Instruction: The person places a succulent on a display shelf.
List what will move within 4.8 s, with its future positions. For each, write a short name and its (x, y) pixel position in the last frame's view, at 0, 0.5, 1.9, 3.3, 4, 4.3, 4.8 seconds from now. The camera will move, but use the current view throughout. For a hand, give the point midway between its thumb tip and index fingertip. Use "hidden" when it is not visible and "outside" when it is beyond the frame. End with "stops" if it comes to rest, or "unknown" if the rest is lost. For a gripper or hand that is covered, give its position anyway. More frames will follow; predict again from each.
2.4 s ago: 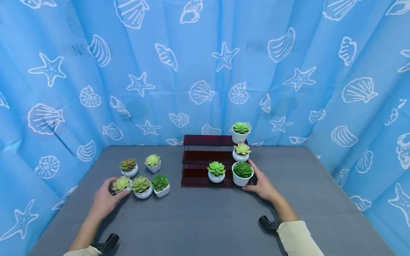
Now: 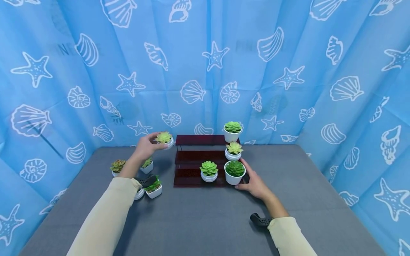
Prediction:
pale green succulent in round white pot: (165, 140) (174, 137) (184, 133) stops
olive green succulent in round white pot: (139, 193) (139, 193) (139, 193) (139, 193) (139, 193) (131, 189) (130, 189)
left hand: (168, 139) (177, 136) (178, 137) (140, 169) (133, 186) (135, 188) (135, 190)

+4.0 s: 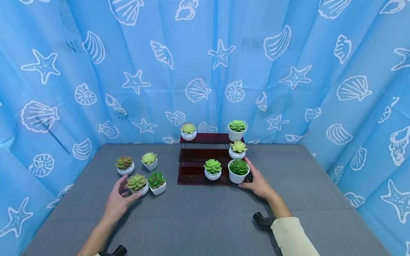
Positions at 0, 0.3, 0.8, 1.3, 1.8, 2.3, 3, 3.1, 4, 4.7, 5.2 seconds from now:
olive green succulent in round white pot: (138, 185) (137, 186) (136, 185) (130, 178) (146, 162) (168, 158) (184, 158) (187, 158) (205, 140) (210, 135) (212, 135)
left hand: (138, 183) (140, 185) (139, 187) (133, 180) (149, 163) (169, 160) (187, 160) (189, 158) (208, 142) (214, 137) (216, 138)

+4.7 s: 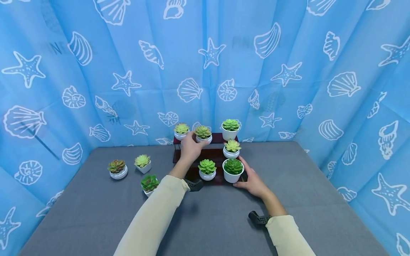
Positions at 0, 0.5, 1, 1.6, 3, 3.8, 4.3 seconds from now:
left hand: (207, 137) (209, 138) (206, 134) (207, 134) (173, 164) (153, 182) (153, 185)

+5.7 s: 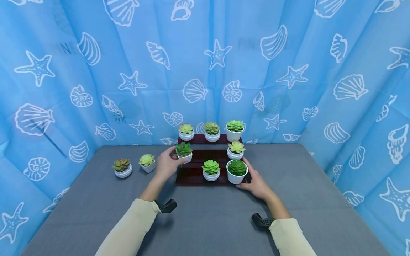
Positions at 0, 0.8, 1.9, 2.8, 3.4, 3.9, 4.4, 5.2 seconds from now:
dark green succulent in square white pot: (184, 152) (201, 149) (212, 150) stops
left hand: (186, 152) (201, 151) (211, 151) (198, 148) (174, 156) (162, 165) (150, 169) (147, 166)

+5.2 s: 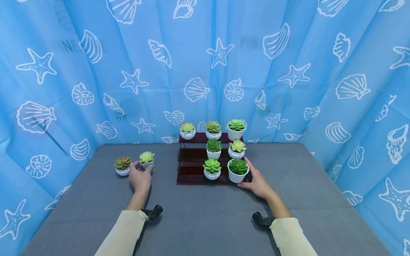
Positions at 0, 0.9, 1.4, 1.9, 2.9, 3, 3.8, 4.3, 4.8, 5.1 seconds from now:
pale green succulent in square white pot: (147, 159) (148, 158) (149, 160) (158, 158) (185, 151) stops
left hand: (148, 164) (151, 160) (152, 162) (160, 160) (185, 151) (185, 150) (186, 149) (180, 150) (162, 159) (148, 161)

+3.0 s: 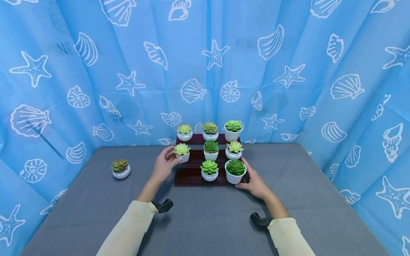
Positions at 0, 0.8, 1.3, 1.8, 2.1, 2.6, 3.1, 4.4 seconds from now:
reddish-brown succulent in round white pot: (120, 169) (120, 169) (120, 169) (120, 169) (120, 169) (120, 169) (120, 169) (144, 173)
left hand: (182, 152) (183, 151) (177, 152) (159, 160) (145, 163) (129, 163) (122, 167) (147, 172)

